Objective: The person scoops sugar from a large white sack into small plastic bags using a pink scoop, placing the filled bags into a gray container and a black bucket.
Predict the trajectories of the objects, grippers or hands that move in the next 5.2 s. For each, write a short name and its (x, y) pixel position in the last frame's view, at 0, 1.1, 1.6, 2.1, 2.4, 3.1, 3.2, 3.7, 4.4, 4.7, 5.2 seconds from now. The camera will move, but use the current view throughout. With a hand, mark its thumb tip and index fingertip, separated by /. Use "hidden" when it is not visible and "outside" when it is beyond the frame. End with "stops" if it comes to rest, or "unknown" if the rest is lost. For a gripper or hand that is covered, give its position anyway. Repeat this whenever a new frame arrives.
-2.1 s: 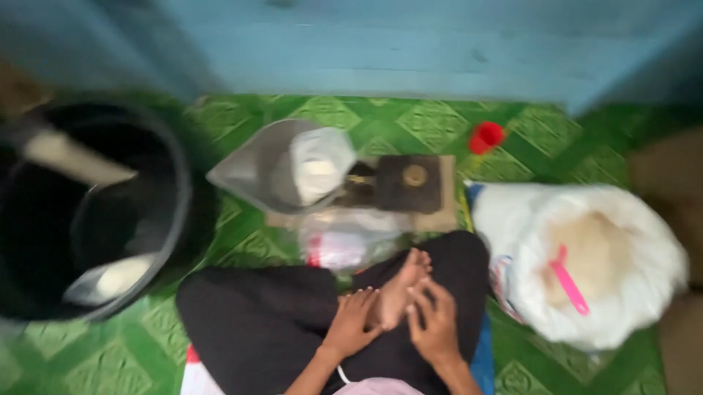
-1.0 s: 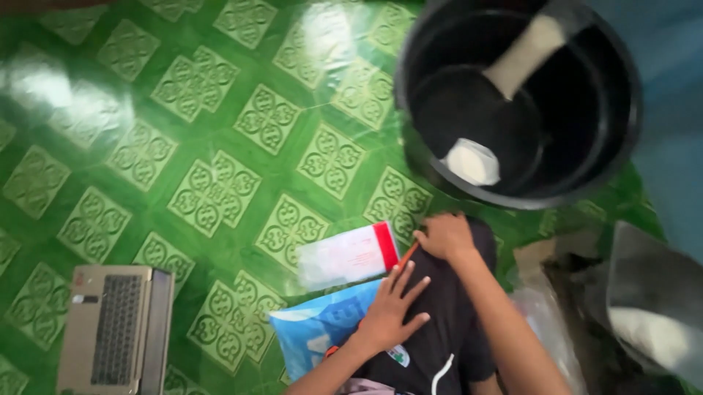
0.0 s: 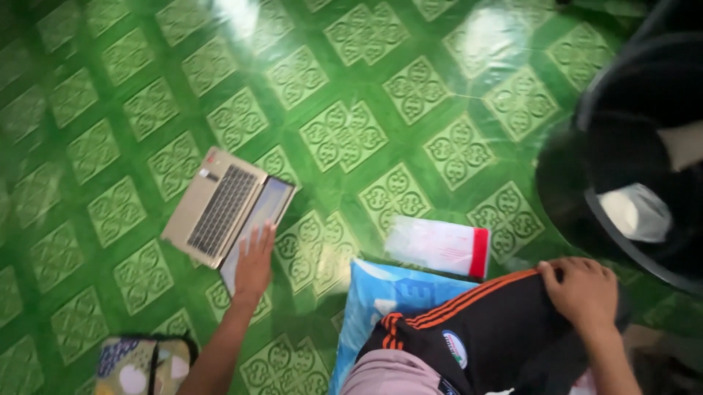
gold laptop: (225, 216) (232, 220) (250, 216) (261, 213) (281, 210) (306, 204) (306, 204) (297, 205) (284, 202) (273, 208) (286, 202)
left hand: (256, 260)/(273, 228) (274, 251)/(287, 212) (306, 222)/(306, 184) (331, 217)/(318, 176) (347, 210)/(341, 171) (368, 198)/(372, 167) (366, 198)/(368, 167) (345, 197)/(343, 164) (297, 194)/(297, 164) (302, 186)/(294, 162) (276, 249)/(270, 261)
right hand: (542, 268)/(548, 271) (545, 272)/(551, 275) (546, 273)/(551, 277) (543, 270)/(550, 275) (542, 271)/(548, 273) (547, 272)/(552, 273) (548, 271)/(553, 274) (550, 272)/(554, 275) (545, 272)/(553, 276) (548, 267)/(566, 275) (560, 264)/(582, 275)

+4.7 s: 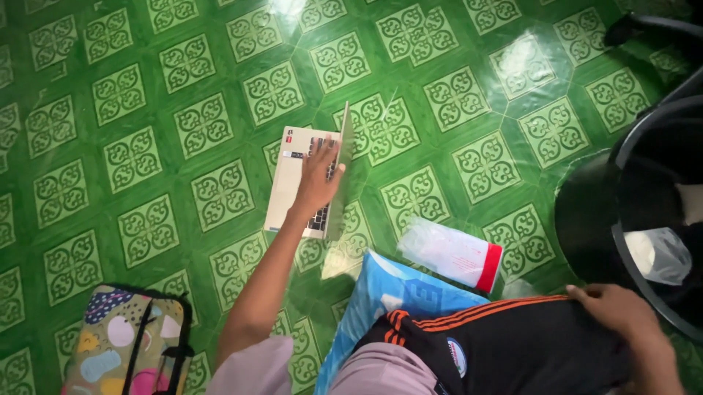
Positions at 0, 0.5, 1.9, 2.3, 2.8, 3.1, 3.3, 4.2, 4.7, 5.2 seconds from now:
red-striped pack of plastic bags: (451, 253) (451, 253) (451, 253) (450, 251) (452, 250) (458, 250) (470, 252) (496, 247) (519, 238) (558, 246)
left hand: (342, 164)/(338, 140) (292, 225)/(284, 235) (303, 222)/(286, 225) (305, 223)/(287, 229) stops
right hand: (566, 287)/(580, 299) (578, 286)/(594, 301) (567, 281)/(589, 295) (458, 269)/(465, 225) (454, 267)/(461, 227) (471, 261)/(474, 232) (487, 264)/(488, 237) (513, 257)/(512, 237) (524, 242)/(524, 219) (537, 244)/(528, 225)

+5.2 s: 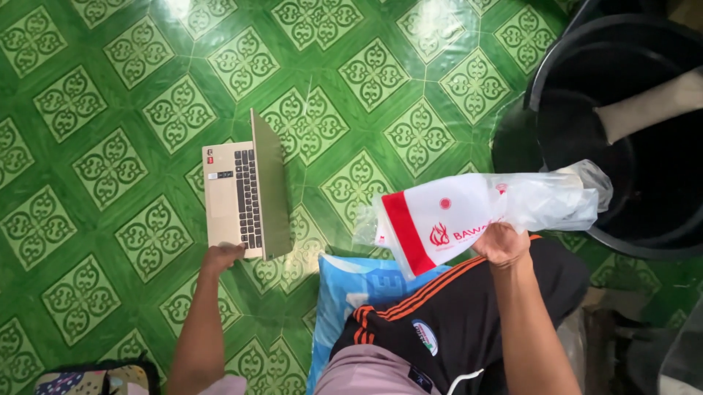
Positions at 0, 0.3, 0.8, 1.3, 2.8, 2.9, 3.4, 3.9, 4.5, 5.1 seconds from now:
gold laptop: (248, 194) (249, 193) (247, 193) (247, 194) (247, 193) (246, 195) (337, 230) hidden hidden hidden
red-striped pack of plastic bags: (483, 212) (484, 214) (483, 211) (436, 213) (413, 227) (413, 227) (413, 227) (413, 227) (413, 227) hidden
left hand: (248, 244)/(236, 255) (247, 245)/(233, 258) (247, 244)/(233, 258) (249, 243)/(235, 256) (236, 238)/(232, 255) (223, 237)/(217, 248) (370, 149)/(360, 130) (564, 316)/(573, 261) (551, 374)/(565, 348) outside
right hand: (457, 220)/(446, 202) (455, 223)/(445, 205) (460, 227)/(451, 208) (442, 219)/(435, 201) (506, 232)/(514, 245) (510, 236)/(518, 247) (519, 248)/(527, 240) (519, 320)/(530, 303) outside/(543, 392) outside

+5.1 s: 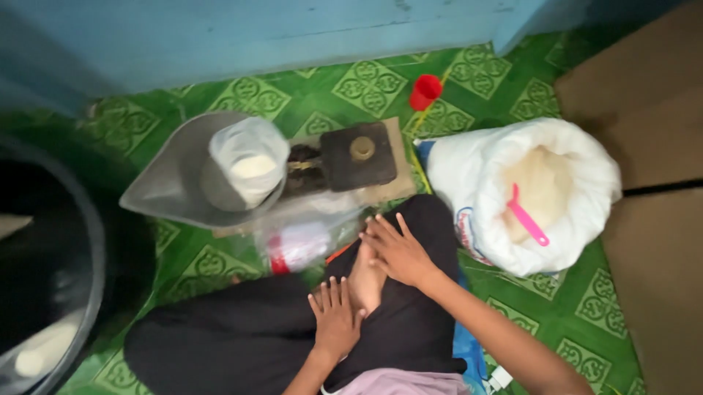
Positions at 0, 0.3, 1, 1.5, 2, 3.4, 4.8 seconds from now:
pink plastic scoop: (524, 215) (524, 215) (521, 202) (541, 203) (535, 192) (543, 209) (559, 197)
left hand: (364, 311)/(343, 280) (389, 285)/(365, 251) (409, 241)/(403, 220) (410, 240)/(405, 219) (410, 241)/(406, 219) (410, 231)/(407, 227) (398, 234)/(396, 247)
right hand: (370, 261)/(360, 234) (405, 212)/(411, 181) (524, 212)/(528, 217) (552, 222)/(548, 227) (547, 218)/(541, 220) (570, 232)/(568, 250) (598, 223)/(594, 211)

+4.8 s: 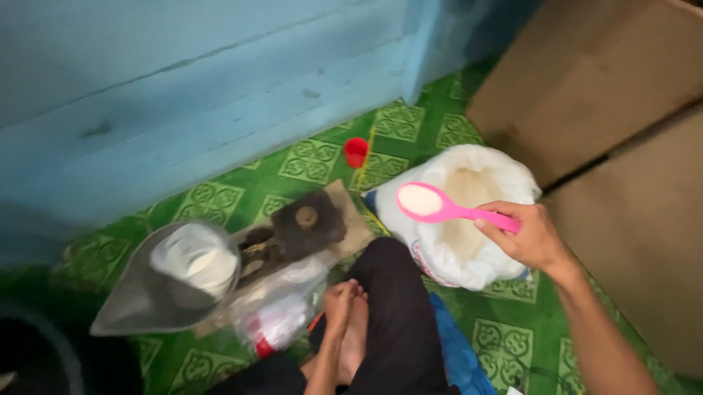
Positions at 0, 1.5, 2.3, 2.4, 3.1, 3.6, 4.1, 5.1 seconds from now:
pink plastic scoop: (450, 210) (183, 255) (154, 262) (157, 261) (159, 264) stops
left hand: (355, 281)/(356, 294) (327, 355)/(320, 331) (325, 357)/(320, 330) stops
right hand: (480, 222)/(476, 213) (196, 254)/(208, 237) (156, 260)/(182, 245) (161, 259)/(184, 243) (160, 262)/(185, 246) (172, 264)/(187, 245) (176, 264)/(183, 245) (169, 268)/(179, 249)

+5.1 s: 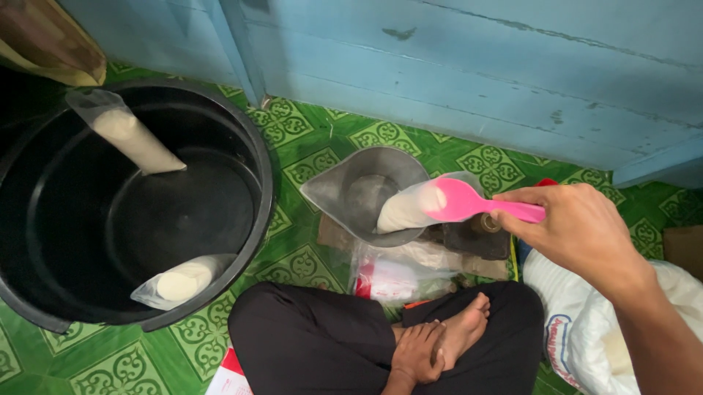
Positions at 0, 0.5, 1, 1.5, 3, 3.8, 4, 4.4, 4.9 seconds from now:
pink plastic scoop: (479, 204) (479, 203) (477, 204) (459, 202) (695, 362) (673, 329) (669, 337) (678, 360) (686, 369)
left hand: (443, 352)/(445, 324) (443, 352)/(445, 324) (443, 353)/(445, 324) (442, 354)/(445, 323) (452, 353)/(451, 328) stops
right hand: (501, 215)/(498, 200) (503, 215)/(500, 200) (497, 216)/(499, 200) (481, 222)/(487, 216) (694, 394)/(693, 390) (642, 340)/(645, 340) (660, 372)/(661, 356) (671, 382)/(660, 382) (696, 373)/(686, 369)

